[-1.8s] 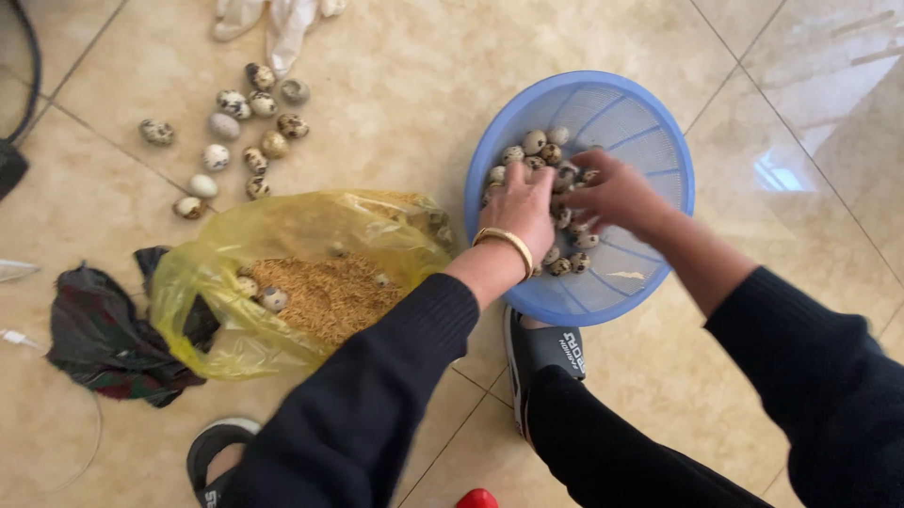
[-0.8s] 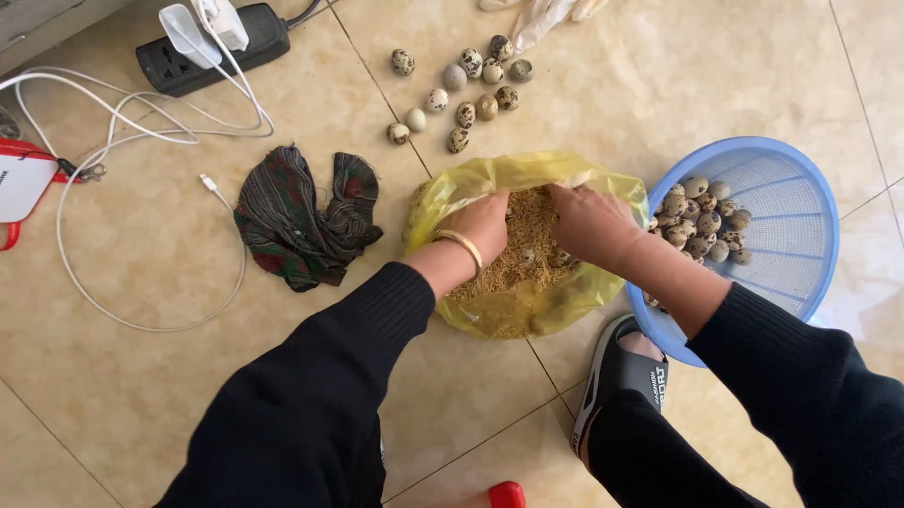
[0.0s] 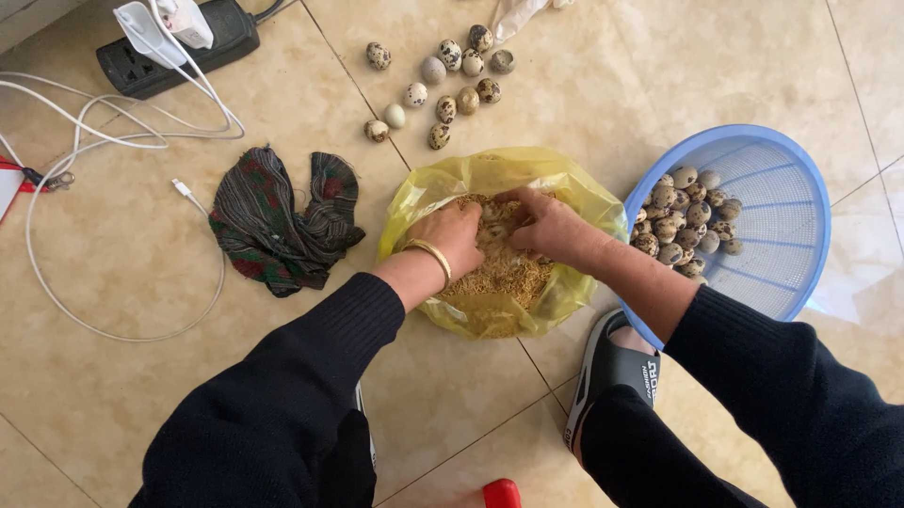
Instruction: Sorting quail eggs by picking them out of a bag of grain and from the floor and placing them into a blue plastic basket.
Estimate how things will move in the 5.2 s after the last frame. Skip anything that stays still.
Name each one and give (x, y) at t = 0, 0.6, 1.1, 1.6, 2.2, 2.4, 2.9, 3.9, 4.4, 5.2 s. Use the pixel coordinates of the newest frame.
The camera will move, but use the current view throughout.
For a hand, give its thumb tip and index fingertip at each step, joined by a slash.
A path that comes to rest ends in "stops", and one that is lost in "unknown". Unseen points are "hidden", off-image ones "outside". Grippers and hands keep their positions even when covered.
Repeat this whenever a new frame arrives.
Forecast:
handful of quail eggs: hidden (509, 226) (514, 246) (523, 239) (525, 230) (522, 240) (527, 244) (715, 221) (700, 229) hidden
handful of quail eggs: hidden hidden hidden hidden (470, 231) (458, 235) (451, 242) (630, 249) hidden hidden
left hand: (478, 248)/(469, 224) (471, 261)/(465, 232) (482, 225)/(489, 223) (477, 220)/(482, 216) (498, 230)/(490, 221) (495, 218)/(485, 222) (488, 227)/(479, 220) (648, 264)/(644, 247) (652, 227)/(655, 220) (527, 282)/(541, 267)
right hand: (519, 240)/(505, 210) (512, 248)/(495, 209) (522, 258)/(516, 241) (520, 255)/(518, 230) (525, 230)/(510, 218) (506, 242)/(502, 232) (504, 241)/(498, 232) (695, 218)/(691, 191) (697, 248)/(695, 222) (691, 210)/(710, 176)

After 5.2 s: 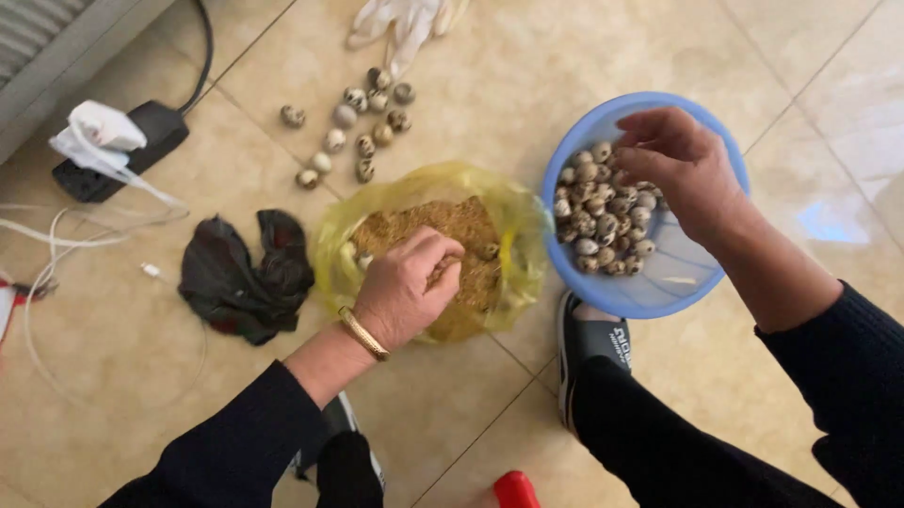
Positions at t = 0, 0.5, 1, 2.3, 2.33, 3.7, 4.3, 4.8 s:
yellow plastic bag of grain: (431, 251) (451, 261) (463, 244) (454, 252) (454, 252) (442, 256) (440, 253) (447, 258)
handful of quail eggs: hidden (482, 292) (482, 292) (514, 254) (513, 254) (547, 268) (562, 245) (670, 222)
left hand: (462, 269)/(471, 253) (438, 367)/(426, 356) (479, 292)/(493, 280) (494, 267)/(489, 258) (492, 270)/(489, 258) (517, 311)/(516, 318) (522, 315)/(512, 294) (614, 234)/(622, 215)
right hand: (599, 173)/(611, 139) (527, 307)/(531, 304) (532, 269)/(535, 242) (517, 277)/(511, 245) (517, 277)/(511, 246) (532, 268)/(527, 257) (535, 251)/(526, 237) (634, 224)/(631, 213)

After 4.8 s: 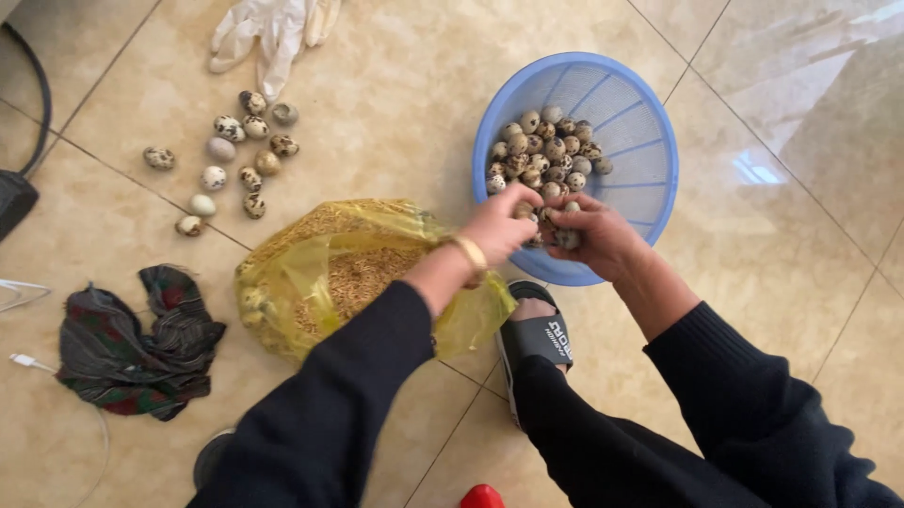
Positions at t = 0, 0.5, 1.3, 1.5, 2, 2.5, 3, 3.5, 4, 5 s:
handful of quail eggs: (566, 226) (561, 245) hidden hidden hidden hidden hidden hidden hidden hidden
handful of quail eggs: hidden hidden hidden hidden hidden (418, 301) (396, 284) (376, 269) (370, 254) (374, 291)
left hand: (530, 225)/(536, 202) (546, 212)/(538, 216) (430, 363)/(435, 365) (438, 339)/(445, 346) (447, 336)/(449, 336) (396, 329)/(395, 321) (391, 305)/(378, 289) (386, 304)/(387, 291) (403, 298)/(405, 303) (362, 315)/(363, 295)
right hand: (549, 212)/(545, 198) (546, 225)/(545, 210) (452, 296)/(445, 272) (448, 297)/(442, 265) (426, 297)/(432, 269) (412, 285)/(419, 281) (390, 282)/(396, 280) (376, 271)/(379, 256) (359, 283)/(384, 258) (365, 300)/(352, 277)

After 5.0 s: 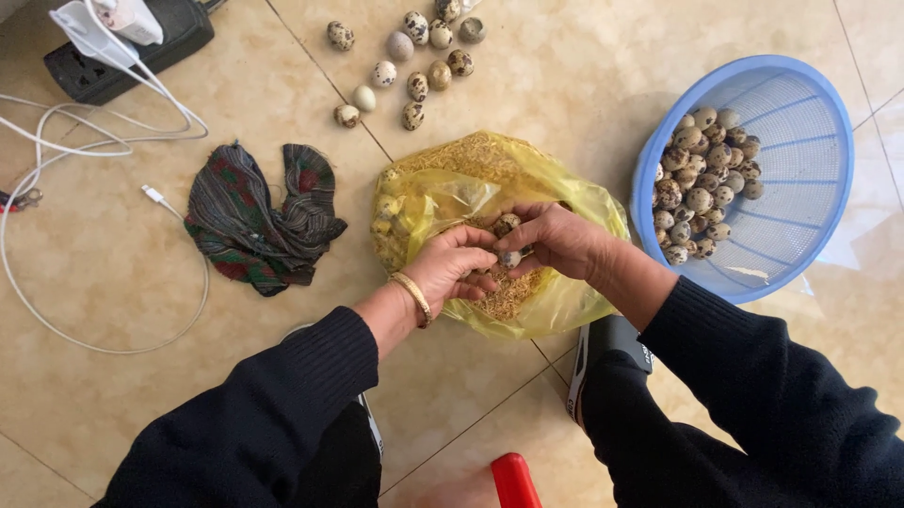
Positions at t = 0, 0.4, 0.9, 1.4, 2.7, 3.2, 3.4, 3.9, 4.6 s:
handful of quail eggs: (508, 240) (550, 255) (730, 218) (720, 205) hidden hidden hidden hidden hidden
handful of quail eggs: (477, 271) (501, 267) (699, 204) hidden hidden hidden hidden hidden hidden
handful of quail eggs: hidden hidden hidden hidden hidden hidden hidden (558, 191) (556, 231)
left hand: (493, 259)/(491, 241) (522, 253)/(527, 243) (695, 215)/(710, 209) (691, 196)/(692, 202) (542, 220)/(552, 218) (566, 171)/(569, 179) (572, 171)/(574, 176) (547, 212)/(546, 213) (522, 239)/(536, 229)
right hand: (499, 246)/(490, 220) (552, 254)/(535, 223) (716, 208)/(722, 185) (704, 213)/(720, 186) (529, 282)/(547, 269) (562, 239)/(564, 213) (563, 237)/(561, 197) (564, 212)/(561, 177) (545, 260)/(546, 223)

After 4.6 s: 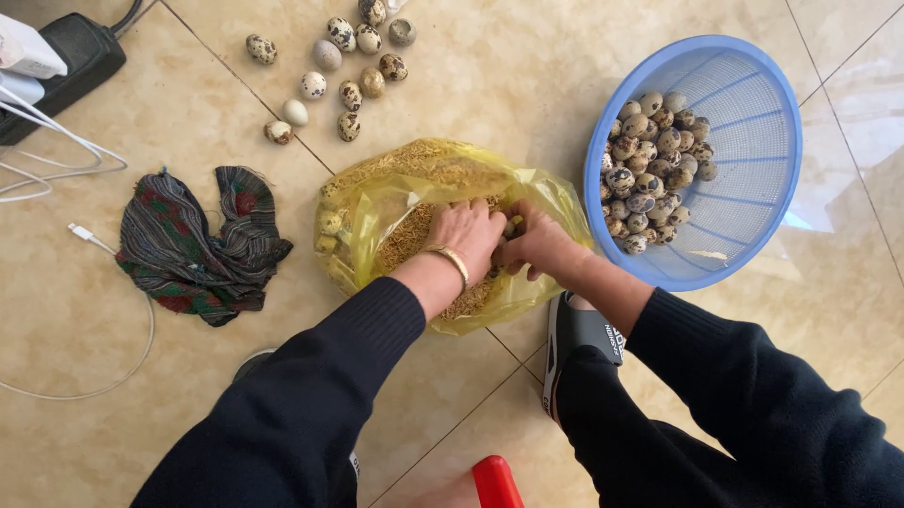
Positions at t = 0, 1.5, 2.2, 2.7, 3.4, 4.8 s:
handful of quail eggs: (511, 227) (498, 258) (508, 231) (508, 241) (698, 188) hidden
left hand: (478, 238)/(492, 226) (486, 241)/(492, 234) (492, 244)/(493, 238) (474, 227)/(485, 212) (652, 185)/(659, 176) (443, 269)/(444, 255)
right hand: (502, 259)/(502, 219) (478, 282)/(493, 241) (485, 248)/(486, 213) (509, 243)/(491, 218) (685, 193)/(686, 161) (499, 281)/(486, 265)

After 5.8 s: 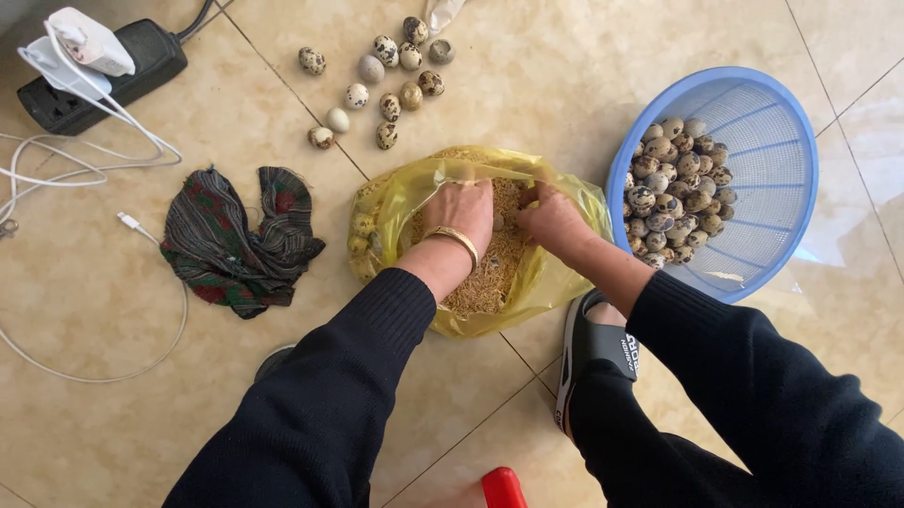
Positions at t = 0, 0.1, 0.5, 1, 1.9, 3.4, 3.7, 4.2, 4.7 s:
left hand: (474, 197)/(480, 201) (472, 198)/(479, 204) (475, 202)/(479, 214) (480, 214)/(472, 216) (479, 241)/(476, 226) (472, 252)/(468, 235) (481, 245)/(475, 238) (497, 228)/(480, 232) (495, 237)/(475, 228)
right hand: (520, 218)/(522, 195) (511, 215)/(521, 188) (522, 211)/(532, 186) (497, 207)/(506, 191) (482, 224)/(488, 217) (486, 259)/(494, 224) (489, 252)/(490, 224) (492, 229)/(495, 208) (485, 219)/(492, 209)

